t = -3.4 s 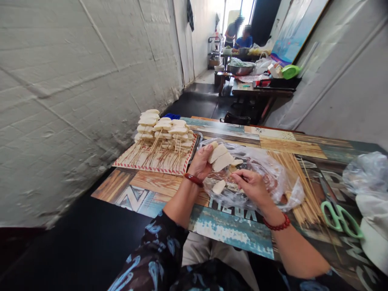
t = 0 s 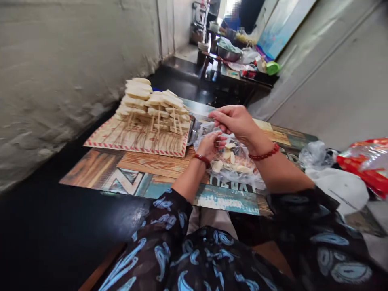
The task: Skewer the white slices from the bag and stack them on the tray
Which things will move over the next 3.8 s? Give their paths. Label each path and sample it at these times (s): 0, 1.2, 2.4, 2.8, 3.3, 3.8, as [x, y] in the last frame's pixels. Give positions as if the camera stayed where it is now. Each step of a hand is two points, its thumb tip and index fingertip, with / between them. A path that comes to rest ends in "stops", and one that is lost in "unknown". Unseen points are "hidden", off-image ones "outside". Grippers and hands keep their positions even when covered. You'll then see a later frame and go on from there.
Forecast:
bunch of loose white slices: [233, 162] [233, 162] [227, 154] [230, 154] [227, 152] [227, 148]
left hand: [222, 133]/[225, 134] [221, 178]/[220, 173] [221, 152]/[225, 146] [224, 146]/[218, 153] [218, 143]/[218, 144] [220, 141]/[220, 138]
right hand: [212, 115]/[210, 120] [253, 167]/[249, 166] [236, 145]/[232, 147] [239, 146]/[233, 144] [238, 156]/[235, 147] [238, 144]/[234, 140]

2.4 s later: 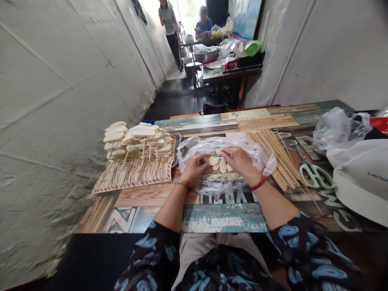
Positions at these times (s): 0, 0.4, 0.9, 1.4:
left hand: [208, 164]/[211, 156] [207, 158]/[204, 167] [202, 157]/[204, 157] [203, 154]/[204, 150]
right hand: [220, 153]/[220, 155] [223, 153]/[218, 153] [226, 165]/[221, 155] [222, 152]/[217, 149]

